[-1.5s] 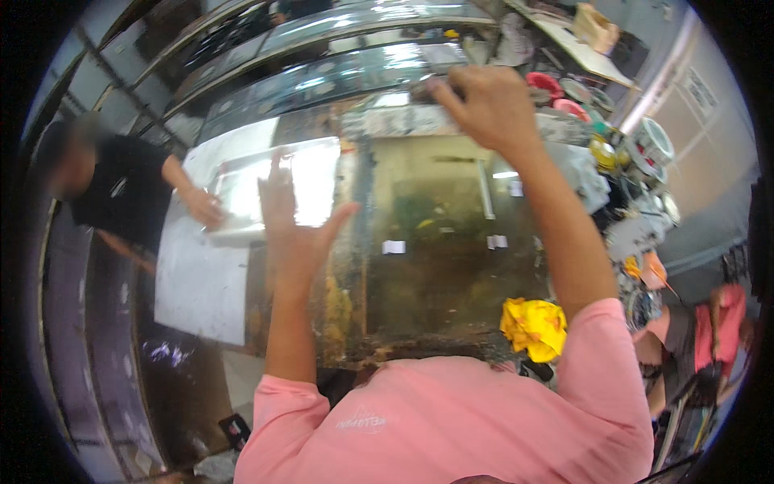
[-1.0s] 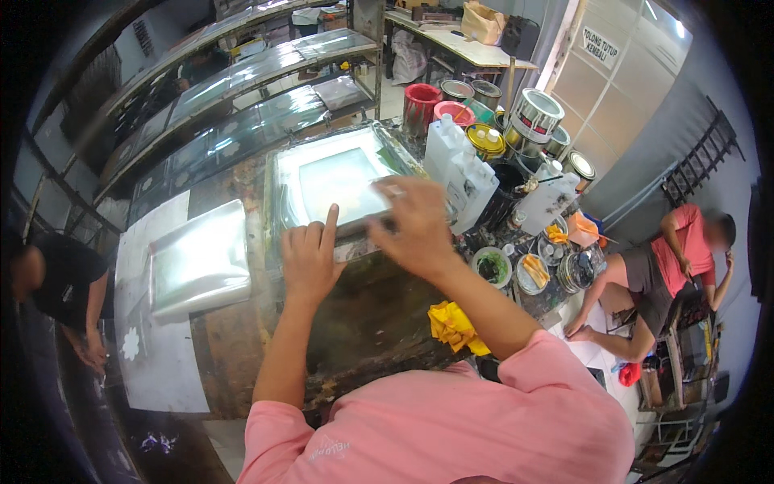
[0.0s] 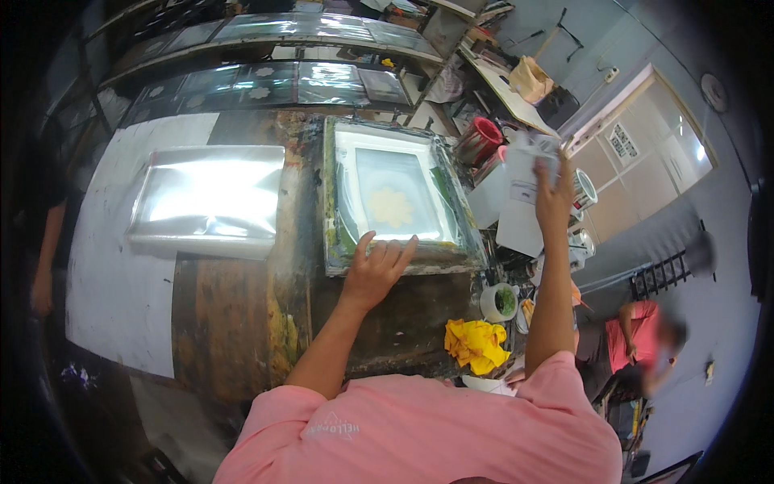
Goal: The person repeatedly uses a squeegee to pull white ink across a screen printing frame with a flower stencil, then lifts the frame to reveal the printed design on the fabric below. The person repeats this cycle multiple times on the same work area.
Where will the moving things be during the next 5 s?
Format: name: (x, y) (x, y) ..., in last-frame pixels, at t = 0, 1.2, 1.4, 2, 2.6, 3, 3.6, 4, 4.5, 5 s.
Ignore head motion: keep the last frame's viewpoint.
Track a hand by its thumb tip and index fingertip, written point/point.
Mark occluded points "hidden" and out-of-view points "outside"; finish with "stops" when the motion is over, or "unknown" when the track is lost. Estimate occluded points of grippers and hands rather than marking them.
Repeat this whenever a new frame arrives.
white plastic jug: (525, 196) (465, 186) (482, 190) (463, 178) (459, 179) (467, 181) (465, 184) (471, 186) (518, 217) (512, 235)
right hand: (537, 162)/(556, 149) (428, 151)/(430, 136) (454, 154)/(456, 144) (420, 149)/(425, 134) (414, 148)/(420, 132) (427, 149)/(433, 135) (431, 153)/(439, 140) (437, 153)/(442, 132) (525, 180)/(549, 169) (515, 229)/(539, 225)

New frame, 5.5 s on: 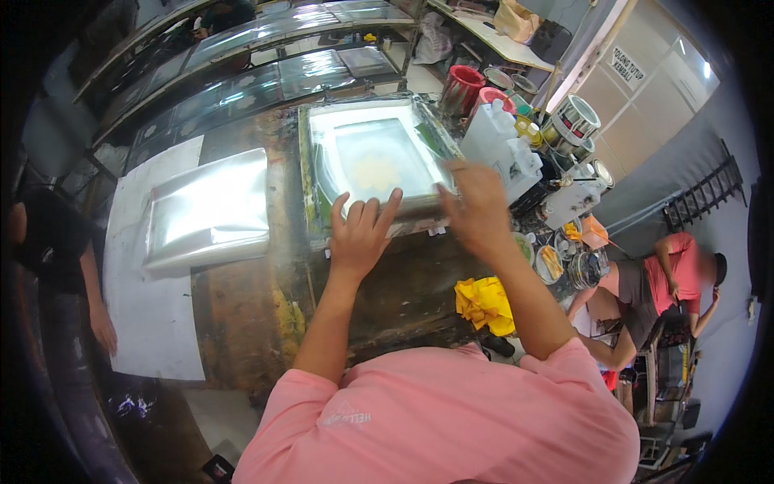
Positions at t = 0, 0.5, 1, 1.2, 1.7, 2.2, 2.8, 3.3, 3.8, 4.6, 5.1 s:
screen printing frame with flower stencil: (377, 162) (354, 120) (368, 83) (366, 93) (362, 80) (354, 76) (350, 79) (351, 89) (375, 174) stops
wooden squeegee: (422, 207) (371, 104) (366, 73) (365, 84) hidden hidden hidden hidden (383, 204) (357, 142) (358, 112)
clear plastic sheet: hidden hidden (208, 213) (206, 212) (356, 182) (363, 181) (361, 182) (363, 184) hidden hidden hidden
left hand: (385, 232)/(397, 189) (361, 254)/(336, 253) (246, 233)/(228, 223) (228, 223)/(223, 220) (399, 243)/(368, 205) (433, 262)/(411, 209) (436, 260)/(414, 210) (399, 211)/(363, 184) (358, 260)/(316, 228) (355, 277)/(311, 237) (357, 271)/(307, 233)
right hand: (437, 188)/(450, 161) (379, 94)/(408, 100) (369, 66)/(400, 71) (365, 76)/(400, 82) (365, 59)/(395, 71) (364, 37)/(403, 58) (364, 49)/(397, 65) (365, 64)/(400, 71) (387, 216)/(394, 203) (357, 147)/(365, 137) (355, 117)/(365, 107)

